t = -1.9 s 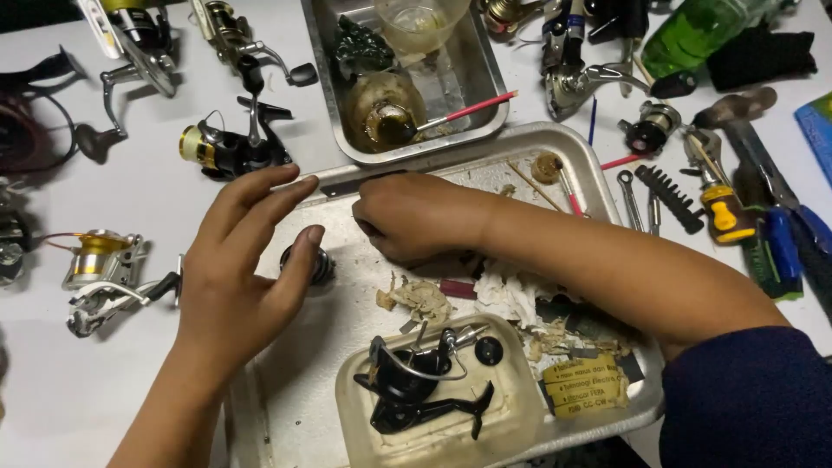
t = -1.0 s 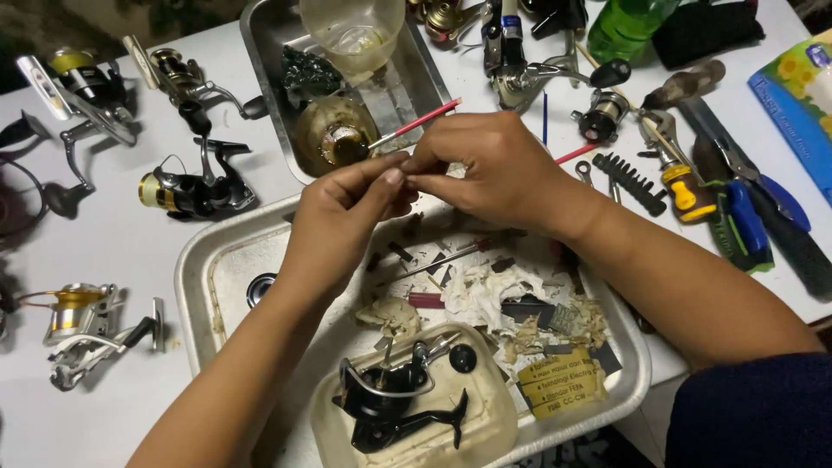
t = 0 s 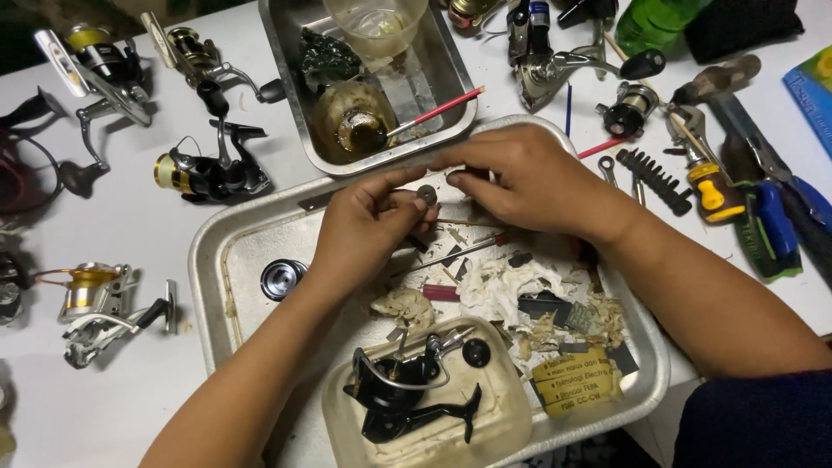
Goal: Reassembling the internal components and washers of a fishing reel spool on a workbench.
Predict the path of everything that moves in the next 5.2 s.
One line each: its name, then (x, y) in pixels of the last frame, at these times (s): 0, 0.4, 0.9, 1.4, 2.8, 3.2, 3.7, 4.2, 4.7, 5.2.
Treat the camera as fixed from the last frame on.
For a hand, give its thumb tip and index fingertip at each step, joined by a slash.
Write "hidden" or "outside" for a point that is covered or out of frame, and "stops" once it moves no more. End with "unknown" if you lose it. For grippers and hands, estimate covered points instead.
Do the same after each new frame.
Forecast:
left hand: (422, 202)/(428, 171) (418, 195)/(419, 181) (415, 195)/(415, 172) (411, 191)/(411, 173) (426, 195)/(418, 172) (423, 197)/(418, 182) (423, 194)/(415, 177) (426, 194)/(418, 183) (423, 193)/(417, 181) (418, 197)/(398, 176)
right hand: (452, 180)/(425, 163) (438, 200)/(429, 195) (438, 196)/(431, 191) (445, 241)/(447, 232) (444, 183)/(426, 155) (442, 181)/(427, 156) (438, 180)/(423, 162) (438, 186)/(429, 178) (430, 187)/(427, 183) (436, 196)/(437, 193)

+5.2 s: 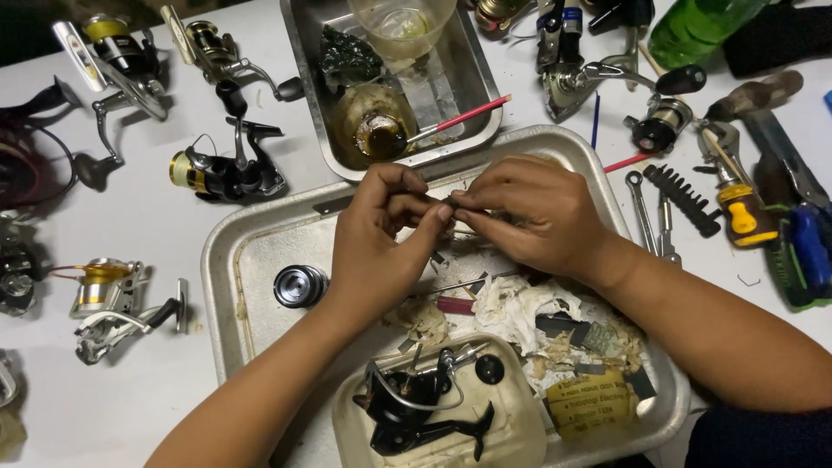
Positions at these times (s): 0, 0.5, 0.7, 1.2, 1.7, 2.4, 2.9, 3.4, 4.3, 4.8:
small metal washer: (447, 205) (447, 212) (448, 212) (449, 213) (450, 214) (451, 214) (452, 214) (454, 216) (457, 219) (465, 213)
small dark sandpaper piece: (452, 200) (450, 206) (452, 207) (454, 208) (453, 209) (455, 209) (456, 210) (458, 212) (462, 215) (470, 209)
left hand: (439, 210)/(419, 187) (444, 217)/(427, 196) (442, 216)/(425, 196) (441, 222)/(436, 203) (437, 225)/(443, 204) (438, 220)/(440, 205) (438, 223)/(441, 210) (441, 222)/(443, 212) (442, 225)/(436, 228) (448, 220)/(449, 212)
right hand: (458, 211)/(460, 208) (460, 217)/(458, 212) (459, 217)/(461, 213) (461, 214)/(461, 213) (459, 214)/(461, 213) (460, 213)/(454, 213) (458, 212)/(464, 216) (460, 217)/(456, 216) (466, 217)/(467, 220) (470, 212)/(475, 216)

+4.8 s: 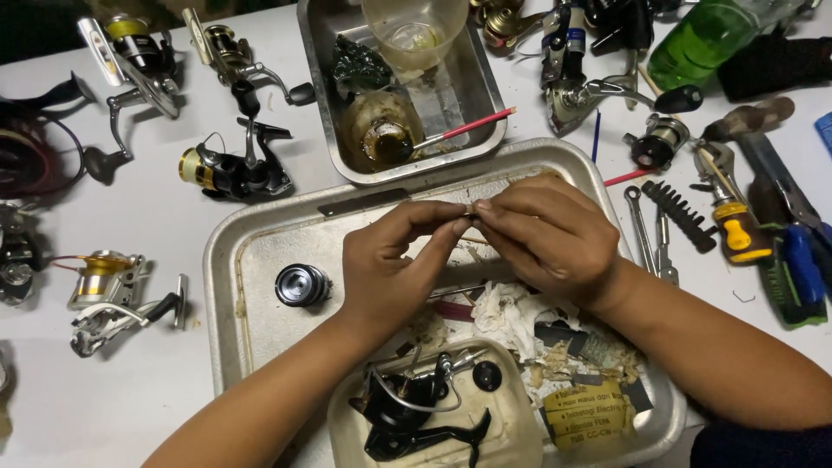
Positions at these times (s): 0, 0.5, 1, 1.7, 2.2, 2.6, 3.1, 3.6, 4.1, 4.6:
left hand: (453, 221)/(454, 214) (456, 228)/(452, 222) (463, 228)/(463, 224) (472, 233)/(471, 226) (473, 232)/(472, 221) (466, 230)/(467, 219) (465, 228)/(464, 217) (464, 225)/(466, 213) (463, 225)/(462, 211) (462, 228)/(466, 219)
right hand: (475, 215)/(480, 218) (476, 215)/(478, 219) (478, 212)/(481, 217) (479, 212)/(483, 213) (479, 212)/(475, 210) (476, 205)/(472, 205) (475, 210)/(471, 208) (472, 203)/(469, 200) (469, 206)/(469, 198) (469, 208)/(470, 205)

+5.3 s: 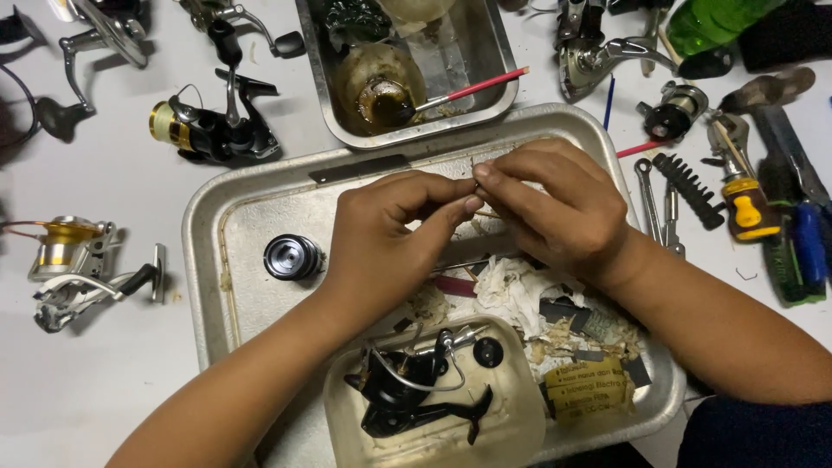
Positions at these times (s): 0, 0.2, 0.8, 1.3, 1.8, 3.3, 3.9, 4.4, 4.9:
small dark sandpaper piece: (480, 183) (478, 175) (485, 184) (480, 172) (480, 166) (489, 185) (479, 174) (478, 181) (488, 191)
left hand: (476, 204)/(476, 195) (476, 202)/(476, 193) (482, 209)/(480, 200) (479, 205)/(478, 194) (473, 194)/(479, 185) (478, 210)/(486, 204) (468, 200)/(477, 201) (480, 210)/(475, 211) (485, 214)/(487, 216)
right hand: (486, 191)/(481, 168) (480, 181)/(482, 173) (485, 186)/(487, 173) (483, 183)/(487, 181) (483, 169)/(478, 170) (493, 181)/(486, 182) (479, 177)/(479, 174) (484, 183)/(483, 177) (489, 185)/(484, 187)

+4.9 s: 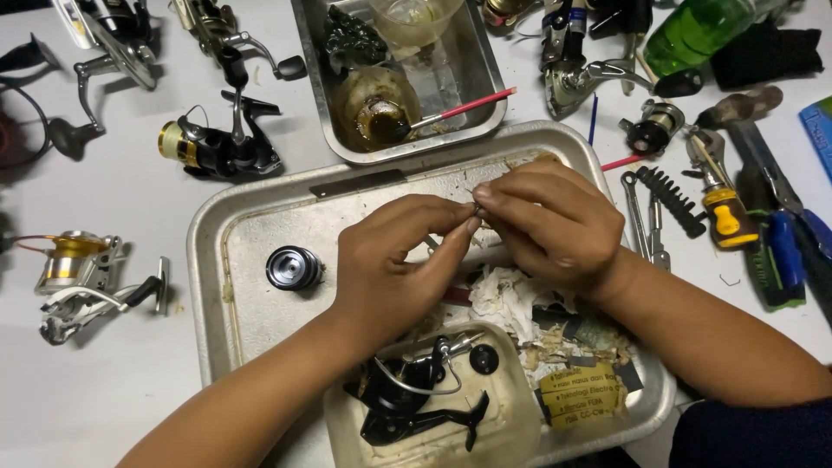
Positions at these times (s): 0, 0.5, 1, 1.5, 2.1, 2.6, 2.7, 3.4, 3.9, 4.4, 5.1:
small metal washer: (476, 208) (472, 202) (474, 206) (466, 194) (471, 202) (477, 211) (473, 206) (474, 203) (478, 206) stops
small dark sandpaper piece: (478, 202) (470, 192) (476, 201) (469, 184) (470, 191) (479, 204) (470, 194) (472, 194) (475, 197) (482, 206) (478, 205)
left hand: (476, 222)/(478, 224) (471, 216)/(474, 214) (469, 217)/(471, 209) (463, 210)/(459, 201) (464, 215)/(473, 206) (468, 223)/(469, 213) stops
right hand: (479, 196)/(474, 197) (473, 194)/(473, 190) (477, 196)/(472, 197) (468, 186)/(472, 176) (473, 195)/(473, 191) (481, 208)/(477, 204) (473, 202)/(475, 196) (477, 198)/(475, 190) (479, 201)/(477, 197) stops

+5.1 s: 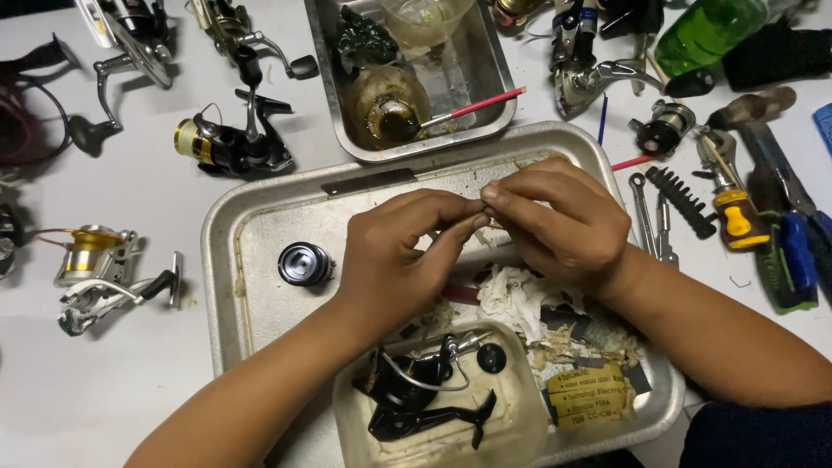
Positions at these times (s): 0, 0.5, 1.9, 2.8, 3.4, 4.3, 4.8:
small metal washer: (486, 208) (481, 198) (461, 197) (473, 193) stops
small dark sandpaper piece: (489, 203) (484, 192) (481, 189) (482, 181) (472, 184) (474, 191) (477, 194)
left hand: (478, 215)/(485, 211) (472, 204)/(476, 195) (448, 193)/(466, 184) (469, 200)/(460, 186) (464, 193)/(458, 188) (465, 192)/(467, 205) (463, 190)/(468, 208)
right hand: (489, 196)/(484, 198) (487, 192)/(487, 189) (485, 189)/(486, 181) (482, 182)/(481, 170) (476, 199)/(475, 180) (468, 207)/(474, 187) (471, 201)/(480, 194)

